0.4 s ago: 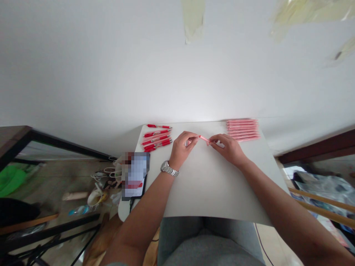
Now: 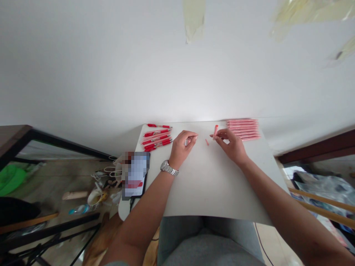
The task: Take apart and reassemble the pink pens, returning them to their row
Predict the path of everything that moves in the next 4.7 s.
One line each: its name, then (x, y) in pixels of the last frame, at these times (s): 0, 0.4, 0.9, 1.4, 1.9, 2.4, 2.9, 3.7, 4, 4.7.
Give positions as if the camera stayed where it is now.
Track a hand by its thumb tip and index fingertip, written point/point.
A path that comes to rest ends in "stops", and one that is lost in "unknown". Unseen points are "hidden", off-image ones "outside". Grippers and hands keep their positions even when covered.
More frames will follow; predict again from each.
pink pen barrel: (215, 132) (218, 131) (218, 133) (217, 132) (218, 131) (218, 130) (217, 131) (215, 134) (212, 137) (208, 141)
small pink pen plunger: (207, 143) (207, 143) (207, 143) (207, 143) (207, 143) (208, 143) (205, 144) (198, 138) (197, 136) (192, 134)
left hand: (196, 138)/(198, 137) (194, 137)/(197, 136) (193, 136)/(196, 135) (193, 136)/(195, 136) (192, 137)/(194, 135) (205, 145)/(209, 141) (205, 146)/(207, 145) (199, 139)/(199, 139) (197, 138)/(199, 134) (192, 135)/(191, 133)
right hand: (214, 138)/(216, 136) (217, 135)/(219, 134) (216, 137)/(219, 135) (216, 137)/(219, 132) (217, 137)/(220, 131) (218, 136)/(220, 130) (217, 136)/(219, 130) (216, 138)/(215, 135) (214, 141)/(211, 138) (212, 144)/(207, 141)

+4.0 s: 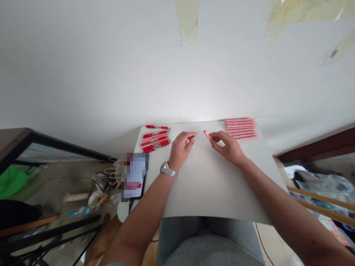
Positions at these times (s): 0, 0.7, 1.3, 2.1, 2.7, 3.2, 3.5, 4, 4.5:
pink pen barrel: (210, 137) (206, 141) (205, 141) (205, 142) (206, 141) (213, 134) (217, 131) stops
left hand: (195, 138)/(197, 135) (190, 135)/(189, 133) (193, 137)/(192, 135) (196, 139)/(196, 138) (194, 138)/(196, 136) (192, 137)/(194, 134) stops
right hand: (212, 141)/(209, 138) (210, 144)/(205, 141) (210, 144)/(204, 141) (210, 144)/(204, 142) (210, 144)/(206, 141) (213, 140)/(215, 135) (215, 138)/(220, 122) (217, 138)/(220, 124) (217, 137)/(218, 126)

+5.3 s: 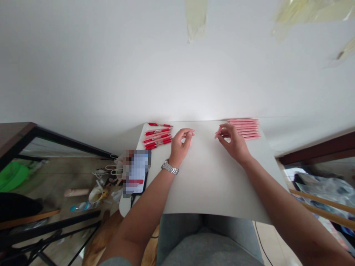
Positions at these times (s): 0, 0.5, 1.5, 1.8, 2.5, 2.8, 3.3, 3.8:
left hand: (192, 133)/(194, 132) (192, 133)/(193, 132) (185, 133)/(187, 132) (186, 136)/(187, 135) (187, 137)/(185, 140) stops

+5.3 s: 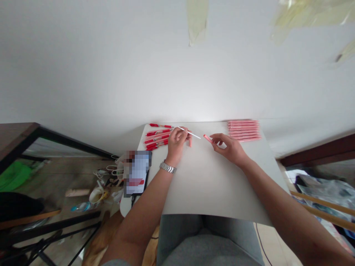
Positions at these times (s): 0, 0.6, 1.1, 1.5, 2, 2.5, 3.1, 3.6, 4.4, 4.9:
white ink refill: (189, 132) (190, 132) (195, 135) (197, 136) (197, 137) (198, 135) (202, 130) stops
left hand: (187, 131)/(187, 131) (188, 131)/(187, 131) (194, 135)/(193, 134) (198, 137)/(197, 137) (200, 139)/(200, 139) (199, 138)/(199, 135) (187, 132)/(189, 131) (188, 137)/(190, 134) stops

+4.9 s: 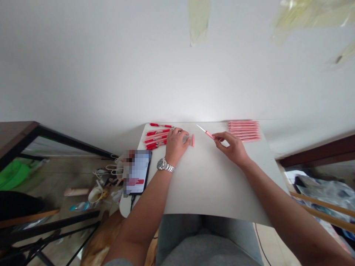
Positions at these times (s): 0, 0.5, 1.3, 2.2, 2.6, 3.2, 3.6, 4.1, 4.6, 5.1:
white ink refill: (202, 129) (203, 129) (200, 132) (198, 134) (198, 135) (198, 136) (198, 136) (198, 136) (198, 136) (201, 132)
small metal spring: (188, 140) (189, 134) (191, 131) (190, 131) (191, 132) (192, 132) (193, 133) (194, 133) (194, 133) (196, 129)

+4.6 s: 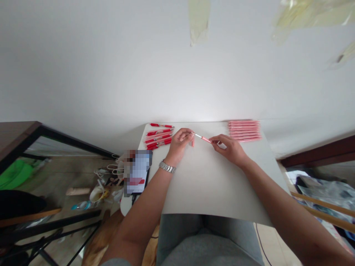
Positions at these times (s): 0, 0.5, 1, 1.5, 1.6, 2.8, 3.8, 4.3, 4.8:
pink pen grip section: (192, 140) (192, 140) (192, 140) (193, 140) (194, 141) (196, 139) (191, 133) (188, 132) (185, 130)
left hand: (194, 135)/(192, 133) (189, 131)/(188, 132) (192, 136)/(193, 136) (193, 138)/(193, 138) (193, 139)/(193, 138) (197, 140)/(196, 141) (192, 134)/(191, 135) (189, 131)/(187, 131) (184, 129)/(183, 129)

